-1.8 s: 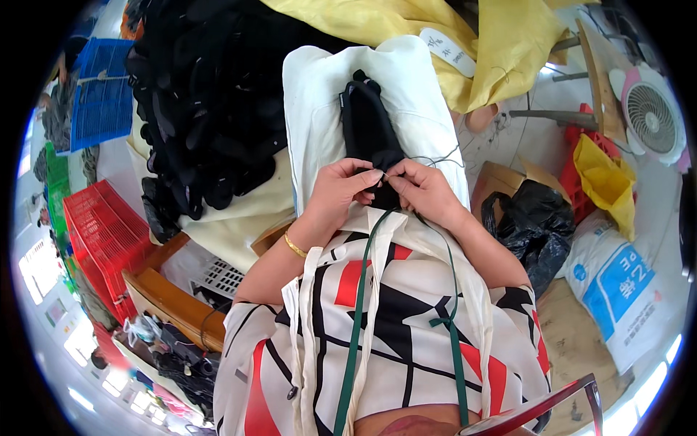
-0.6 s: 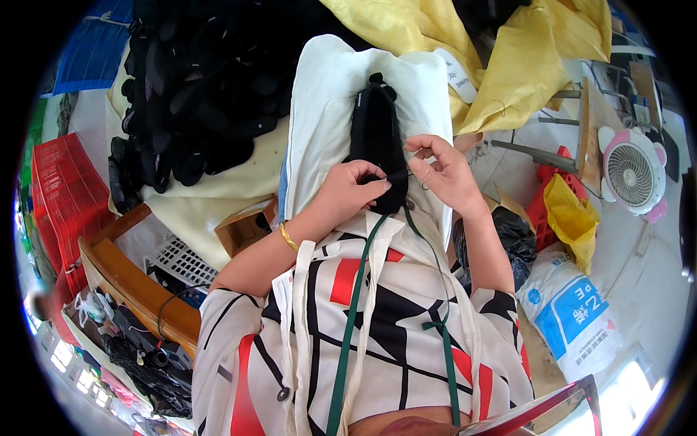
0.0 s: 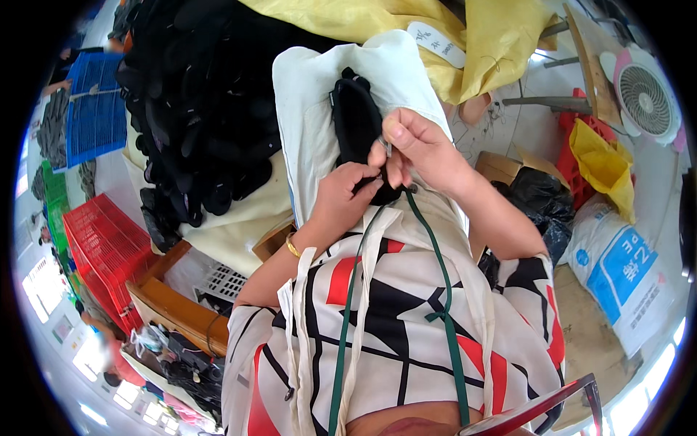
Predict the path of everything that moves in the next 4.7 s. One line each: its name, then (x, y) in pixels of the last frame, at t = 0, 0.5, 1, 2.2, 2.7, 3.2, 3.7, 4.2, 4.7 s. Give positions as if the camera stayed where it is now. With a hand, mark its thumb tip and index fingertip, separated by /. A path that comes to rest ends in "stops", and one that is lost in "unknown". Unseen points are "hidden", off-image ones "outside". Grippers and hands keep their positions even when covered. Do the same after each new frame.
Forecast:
black fabric shoe: (359, 133) (367, 139) (367, 136) (347, 142) (348, 140) (345, 128) (340, 145) (350, 140) (350, 139)
sewing needle with black thread: (387, 146) (547, 91) (632, 78) (356, 182) (354, 183) (337, 163) (345, 114) (478, 58) (604, 42)
left hand: (376, 184)/(376, 172) (376, 194)/(378, 183) (375, 185)/(373, 177) (341, 203)/(347, 192) (342, 203)/(349, 191) (343, 207)/(352, 191) (339, 194)/(344, 184) (342, 190)/(345, 179) (345, 187)/(345, 176)

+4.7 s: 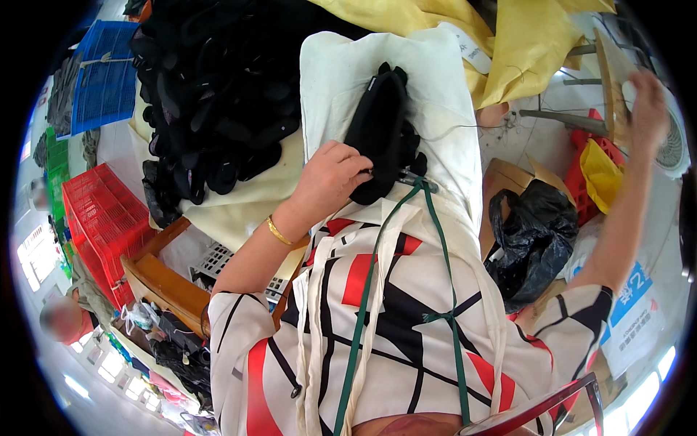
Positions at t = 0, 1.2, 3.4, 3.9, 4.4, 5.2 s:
black fabric shoe: (377, 129) (374, 127) (378, 127) (377, 125) (374, 119) (347, 111)
sewing needle with black thread: (634, 78) (374, 174) hidden (393, 127) (371, 130) (425, 98)
left hand: (365, 178)/(367, 166) (354, 180)/(360, 171) (357, 177)/(363, 168) (353, 176)/(360, 164) (356, 175)/(358, 166) (313, 155)/(306, 138)
right hand: (638, 74)/(636, 68) (393, 181)/(385, 176) unknown

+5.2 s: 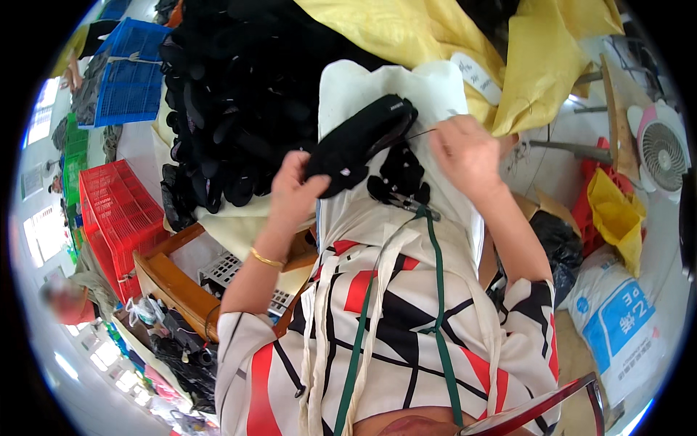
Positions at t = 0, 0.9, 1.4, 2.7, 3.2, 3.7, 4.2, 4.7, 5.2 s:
black fabric shoe: (359, 140) (363, 152) (359, 154) (362, 155) (365, 153) (364, 143) (360, 147) (365, 158) (358, 165)
sewing needle with black thread: (429, 131) (364, 113) (353, 134) (378, 118) (387, 129) (357, 151) (369, 149) (454, 139) (349, 134)
left hand: (325, 179)/(320, 163) (351, 136)/(332, 134) (345, 141)/(334, 135) (352, 110)/(336, 120) (351, 114)/(328, 119) (352, 113)/(335, 121) (344, 111)/(334, 125) (337, 125)/(325, 133) (338, 127)/(336, 133)
right hand: (436, 133)/(446, 139) (370, 115)/(374, 106) (360, 139)/(360, 126) (396, 101)/(395, 120) (405, 116)/(400, 139) (365, 153)/(366, 168) (373, 154)/(371, 164) (453, 136)/(452, 132) (364, 143)/(362, 139)

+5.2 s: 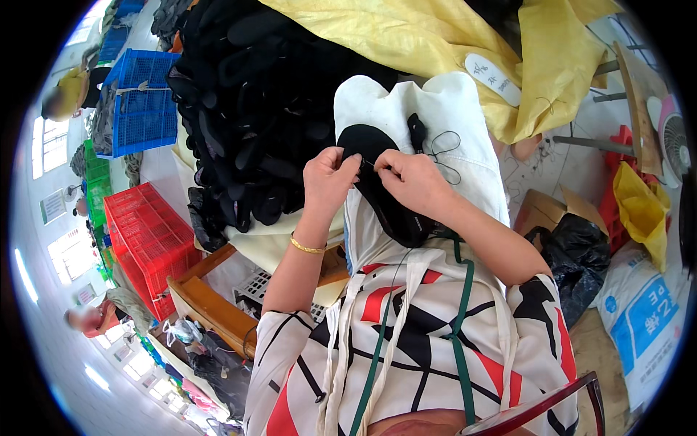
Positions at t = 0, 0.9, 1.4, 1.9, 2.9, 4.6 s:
sewing needle with black thread: (369, 163) (369, 160) (369, 160) (369, 160) (369, 159) (629, 111)
right hand: (385, 172)/(382, 167) (385, 171)/(386, 164) (384, 169)/(384, 163) (384, 166)/(382, 161) (385, 172)/(385, 164) (629, 119)/(628, 103)

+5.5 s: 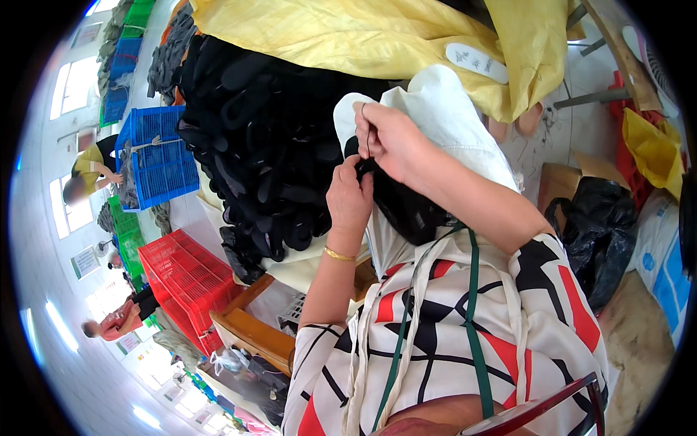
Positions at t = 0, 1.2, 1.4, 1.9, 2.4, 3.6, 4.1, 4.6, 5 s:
black fabric shoe: (396, 201) (419, 228) (419, 226) (422, 224) (416, 228) (420, 222) (419, 220) (419, 221) (419, 229)
sewing needle with black thread: (363, 111) (470, 196) (493, 202) (496, 182) (419, 197) (633, 137) hidden (461, 187) (433, 208)
left hand: (368, 174)/(356, 157) (426, 195)/(417, 202) (436, 200)/(420, 204) (420, 196)/(415, 201) (413, 198)/(412, 203) (425, 200)/(418, 188) (421, 194)/(413, 189) (412, 190)/(406, 190) (428, 204)/(426, 209)
right hand: (357, 112)/(361, 127) (465, 199)/(469, 194) (488, 209)/(491, 206) (508, 191)/(506, 180) (437, 192)/(435, 191) (645, 128)/(639, 133) unknown

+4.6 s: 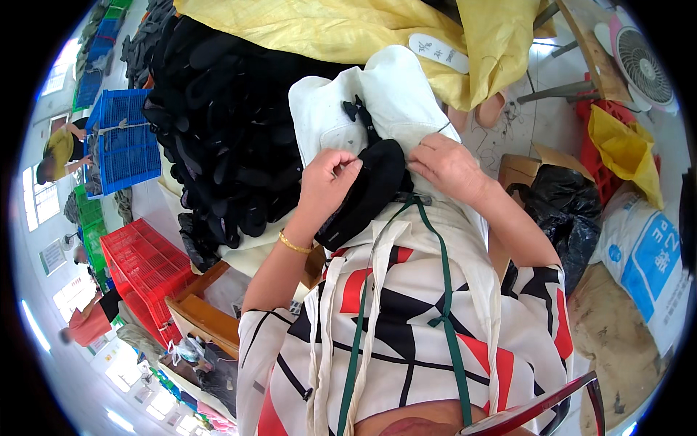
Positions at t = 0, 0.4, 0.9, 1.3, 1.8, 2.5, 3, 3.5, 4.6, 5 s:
sewing needle with black thread: (408, 161) (378, 178) (371, 169) (371, 168) (608, 135) (660, 136) (664, 125) (395, 161) (382, 160) (378, 166)
left hand: (358, 163)/(352, 163) (374, 177)/(372, 183) (364, 178)/(365, 182) (368, 179)/(368, 179) (368, 172)/(366, 170) (375, 167)/(372, 167) (379, 157)/(373, 158) (373, 154)/(370, 154) (374, 154)/(374, 156) (376, 155)/(375, 156)
right hand: (419, 165)/(418, 155) (389, 191)/(394, 184) (387, 169)/(382, 165) (376, 161)/(376, 161) (628, 137)/(621, 140) (670, 135)/(664, 140) unknown

